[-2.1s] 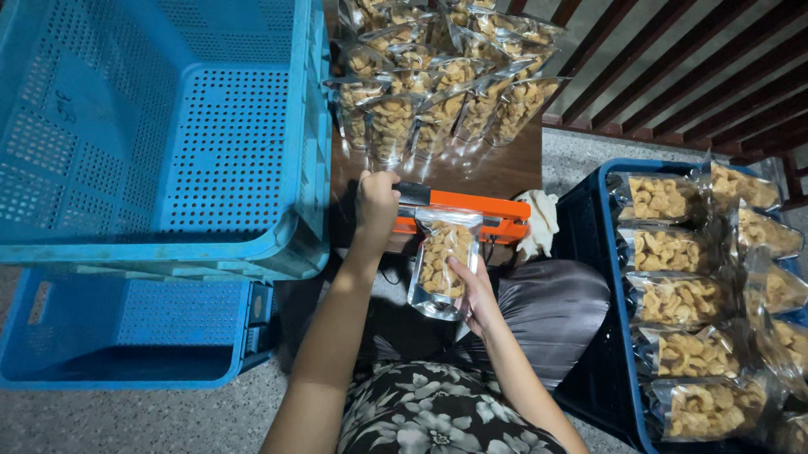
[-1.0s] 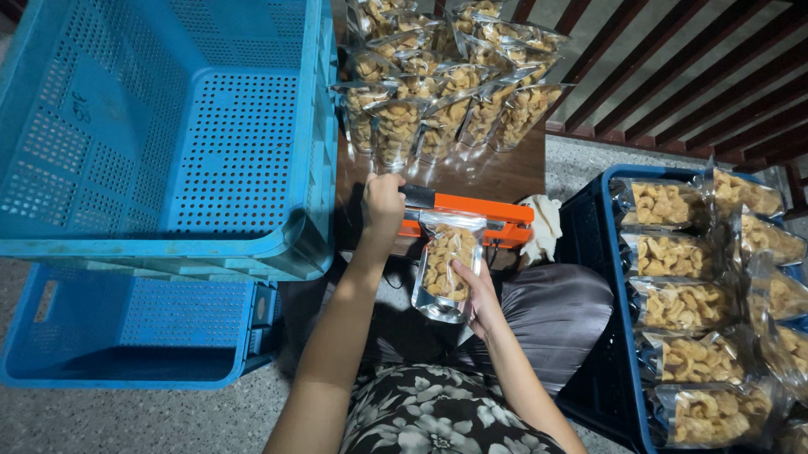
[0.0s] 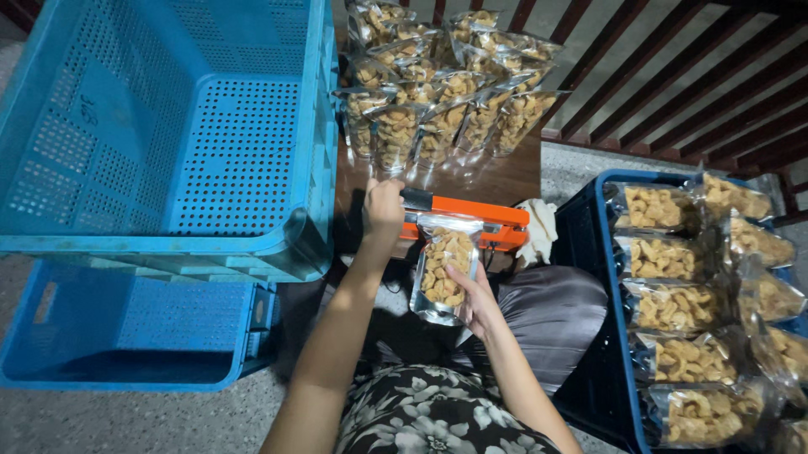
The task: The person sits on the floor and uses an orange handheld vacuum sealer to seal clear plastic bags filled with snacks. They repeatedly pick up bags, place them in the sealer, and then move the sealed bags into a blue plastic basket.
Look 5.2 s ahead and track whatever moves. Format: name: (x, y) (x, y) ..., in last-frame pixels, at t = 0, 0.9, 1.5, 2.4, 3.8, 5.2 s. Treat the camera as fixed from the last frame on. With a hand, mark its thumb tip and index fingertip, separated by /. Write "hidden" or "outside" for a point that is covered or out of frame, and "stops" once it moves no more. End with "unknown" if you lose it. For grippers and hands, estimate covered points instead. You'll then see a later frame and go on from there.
clear snack bag: (444, 270) (370, 208) (200, 82) (282, 60) (229, 36) hidden
clear snack bag: (395, 137) (395, 137) hidden hidden (413, 204) (449, 217)
light blue perforated basket: (179, 132) (179, 132) (179, 132) (179, 132) (179, 132) (130, 177)
left hand: (398, 195)/(402, 183) (340, 205)/(308, 177) (148, 46)/(137, 49) (292, 61)/(286, 53) (377, 137)/(386, 109) (140, 357)/(142, 318)
right hand: (450, 269)/(456, 253) (383, 232)/(384, 159) (216, 75)/(194, 26) (267, 43)/(265, 44) (448, 177)/(504, 109) (447, 237)/(448, 206)

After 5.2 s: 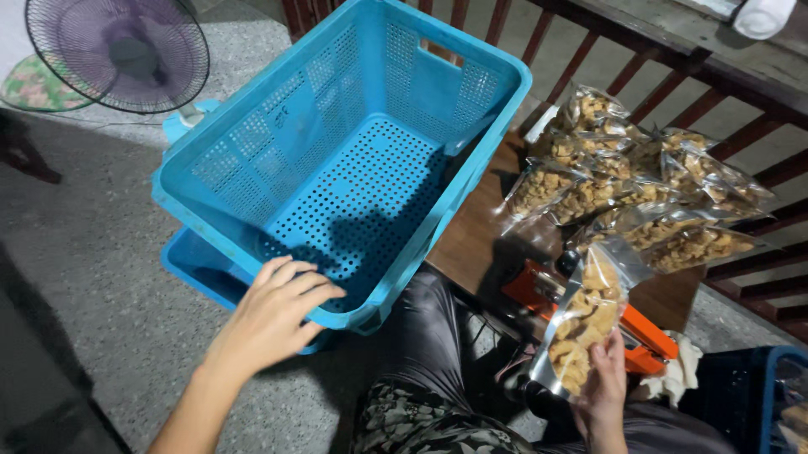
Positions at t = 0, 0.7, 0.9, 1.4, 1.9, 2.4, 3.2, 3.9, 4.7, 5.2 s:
clear snack bag: (585, 322) (556, 368) (567, 371) (564, 366) (566, 369) (563, 367) (561, 368) (562, 368) (567, 373) (565, 377)
light blue perforated basket: (341, 170) (323, 169) stops
orange bag sealer: (600, 322) (600, 322) (602, 322) (589, 322) (581, 324) (577, 324) (579, 325) (580, 325) (584, 312) (584, 312)
left hand: (323, 324)/(340, 295) (559, 278)/(565, 266) (571, 275)/(570, 259) (549, 272)/(549, 260) (535, 274)/(534, 261) (531, 272)/(529, 260) (532, 275)/(528, 260) (530, 270)/(530, 259) (541, 184)/(533, 153) (471, 158)/(461, 156)
right hand: (597, 348)/(604, 317) (569, 380)/(580, 369) (580, 377)/(590, 370) (574, 371)/(589, 364) (576, 371)/(590, 365) (571, 370)/(587, 364) (568, 370)/(585, 365) (571, 371)/(586, 365) (585, 384)/(586, 368) (593, 391)/(581, 358)

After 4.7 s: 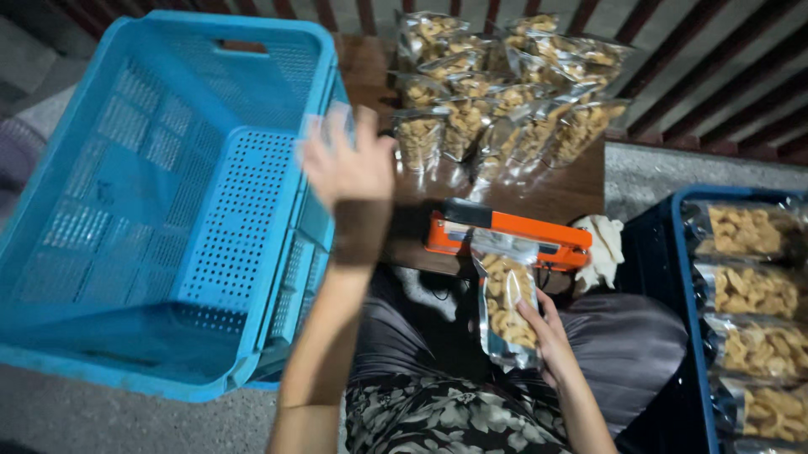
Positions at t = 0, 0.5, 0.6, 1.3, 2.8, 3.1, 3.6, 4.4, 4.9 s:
clear snack bag: hidden hidden hidden (337, 244) (337, 244) (337, 244) (301, 214) (174, 143) (202, 147)
clear snack bag: (509, 303) (501, 313) (504, 310) (350, 37) (212, 140) (186, 146) (204, 151) (184, 125) (192, 144)
light blue perforated basket: (189, 208) (182, 210) (185, 210) (213, 171) (205, 165) stops
left hand: (388, 144)/(362, 117) (305, 148)/(296, 149) (308, 153)/(297, 156) (289, 225)/(280, 203) (190, 121)/(185, 118) (151, 130)/(150, 128) (170, 137)/(174, 136) (167, 123)/(161, 114) (187, 113)/(188, 107)
right hand: (524, 308)/(526, 290) (523, 318)/(511, 287) (528, 316)/(513, 279) (378, 40)/(372, 46) (298, 130)/(296, 109) (310, 241)/(288, 208) (299, 209)/(289, 189) (215, 119)/(172, 104) (224, 124)/(201, 112)

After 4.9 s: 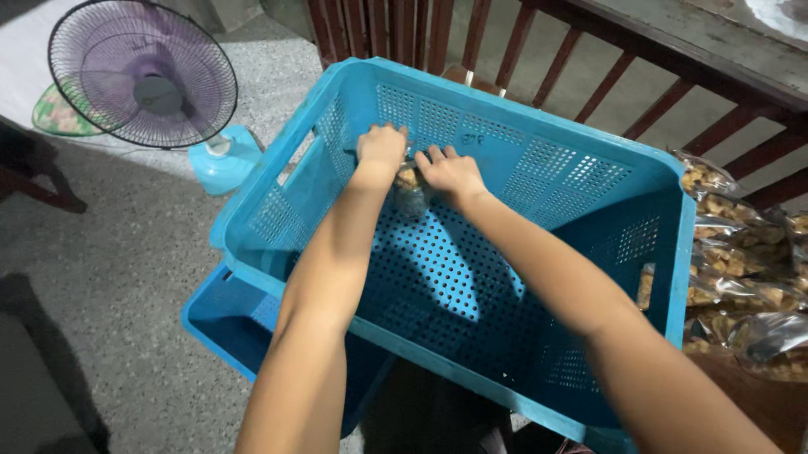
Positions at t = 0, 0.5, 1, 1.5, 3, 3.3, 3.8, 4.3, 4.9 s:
clear snack bag: (412, 192) (419, 183) (424, 185) stops
clear snack bag: (385, 170) (385, 172) (364, 153) stops
clear snack bag: hidden hidden hidden (770, 359) outside stops
orange bag sealer: (688, 447) (688, 447) (688, 447) (688, 447) (677, 447) (668, 442) (660, 439) stops
left hand: (398, 142)/(398, 136) (387, 149)/(389, 139) (480, 174)/(480, 153) (767, 385)/(767, 347) (647, 406)/(657, 391) (632, 403)/(642, 396) stops
right hand: (436, 175)/(423, 156) (445, 167)/(432, 139) (801, 361)/outside outside outside outside outside outside outside

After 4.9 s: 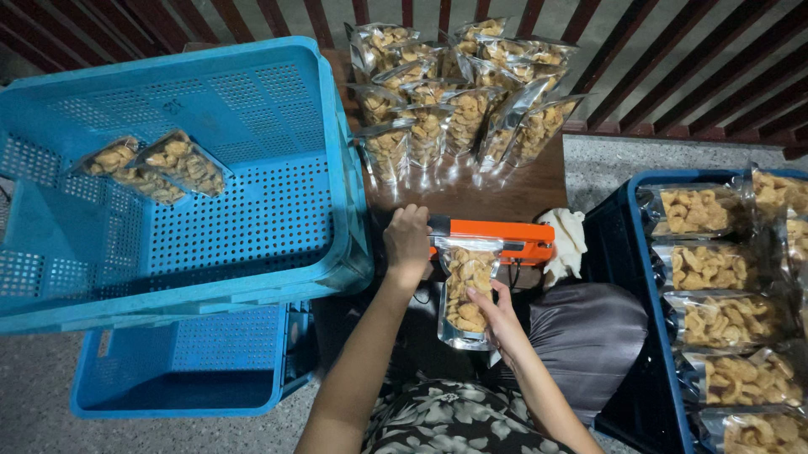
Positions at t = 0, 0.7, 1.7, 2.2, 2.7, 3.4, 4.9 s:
clear snack bag: (468, 293) (468, 293) (476, 301) (158, 108) (209, 161) (204, 152) (215, 155)
clear snack bag: (386, 155) (386, 155) (386, 155) hidden hidden hidden (496, 280)
left hand: (427, 224)/(425, 221) (425, 224)/(424, 223) (443, 237)/(429, 207) (40, 5)/outside (177, 140)/(173, 142) (197, 144)/(190, 129) (477, 192)/(471, 187)
right hand: (473, 292)/(483, 282) (482, 286)/(479, 281) (496, 308)/(486, 284) (264, 119)/(254, 49) (236, 126)/(236, 120) (236, 105)/(214, 89) (502, 293)/(528, 263)

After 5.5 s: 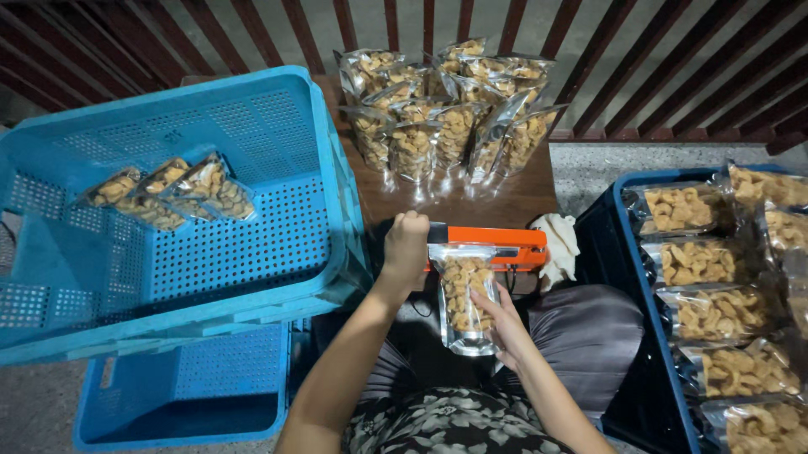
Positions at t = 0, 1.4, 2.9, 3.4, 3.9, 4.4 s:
clear snack bag: (467, 299) (466, 299) (404, 230) (200, 138) (255, 164) (230, 157)
orange bag sealer: (480, 247) (478, 248) (448, 234) stops
left hand: (419, 231)/(423, 229) (415, 224)/(421, 221) (369, 180)/(358, 147) (219, 101)/(191, 87) (241, 141)/(238, 140) (237, 120)/(222, 110)
right hand: (475, 295)/(481, 279) (473, 295)/(484, 281) (434, 254)/(434, 186) (404, 141)/(398, 113) (440, 140)/(436, 101) (436, 129)/(425, 108)

